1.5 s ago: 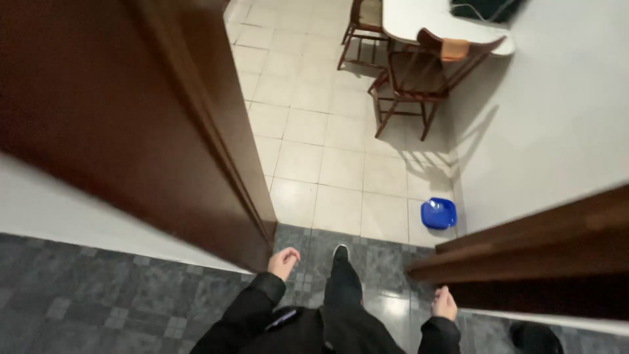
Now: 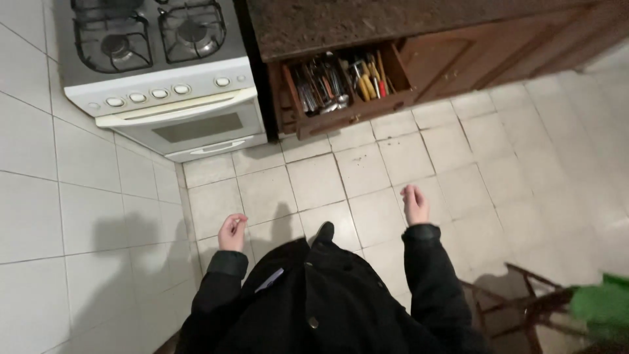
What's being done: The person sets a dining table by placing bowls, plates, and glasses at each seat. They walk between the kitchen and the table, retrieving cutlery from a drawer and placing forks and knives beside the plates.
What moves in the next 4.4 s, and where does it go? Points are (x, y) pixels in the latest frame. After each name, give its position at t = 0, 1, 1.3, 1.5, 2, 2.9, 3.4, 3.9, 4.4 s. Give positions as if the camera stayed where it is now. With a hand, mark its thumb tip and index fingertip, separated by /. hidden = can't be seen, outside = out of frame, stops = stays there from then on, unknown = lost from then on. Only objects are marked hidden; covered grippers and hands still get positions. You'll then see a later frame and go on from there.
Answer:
fork with orange-brown handle: hidden hidden hidden hidden hidden (335, 88) (354, 91) (362, 88) (363, 86)
left hand: (243, 221)/(245, 218) (288, 126)/(290, 123) (293, 131)/(295, 130) (294, 129)/(295, 127) (296, 136)/(298, 134) (306, 101)/(304, 99) (306, 97)/(300, 93) (311, 87)/(308, 86) (309, 101)/(309, 105)
right hand: (408, 185)/(402, 193) (332, 91)/(334, 89) (324, 91)/(325, 84) (322, 98)/(325, 84) (320, 78)/(323, 76) (329, 80)/(331, 80) (350, 86)/(351, 86) (359, 85)/(360, 84) (360, 81)/(361, 82)

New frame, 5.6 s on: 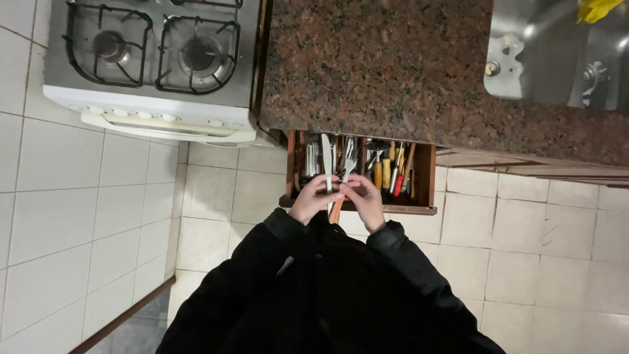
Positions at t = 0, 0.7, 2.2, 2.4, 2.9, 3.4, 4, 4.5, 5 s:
wooden cutlery drawer: (361, 175) (357, 181) (361, 148) (359, 145) (359, 145) (359, 145) hidden hidden hidden
fork with orange-brown handle: (343, 190) (331, 187) (327, 155) (328, 153) (324, 158) (244, 235) outside outside outside
silver table knife: (328, 177) (321, 173) (317, 145) (318, 142) (306, 146) (226, 240) outside outside outside
left hand: (342, 195)/(336, 179) (337, 195)/(329, 177) (326, 167)/(321, 148) (329, 164)/(323, 147) (331, 168)/(318, 150) (251, 246)/(234, 238) outside outside outside
right hand: (340, 187)/(345, 178) (402, 209)/(383, 211) (395, 152)/(385, 144) (389, 151)/(375, 152) (333, 158)/(327, 151) (236, 235)/(243, 230) outside outside outside

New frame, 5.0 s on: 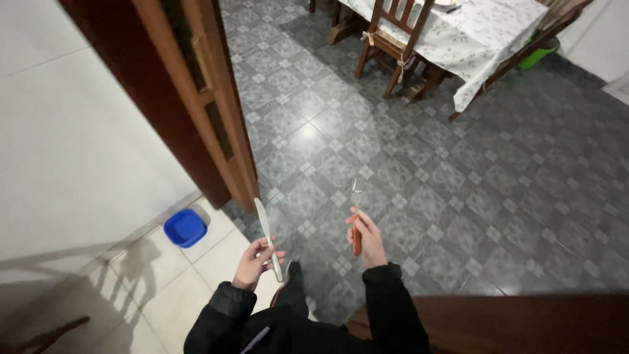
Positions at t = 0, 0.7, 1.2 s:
fork with orange-brown handle: (356, 219) (375, 87) outside
silver table knife: (268, 240) (302, 68) (265, 5)
left hand: (275, 245)/(274, 240) (308, 75)/(305, 71) (272, 10)/(268, 8)
right hand: (357, 220)/(353, 208) (376, 82)/(375, 84) outside

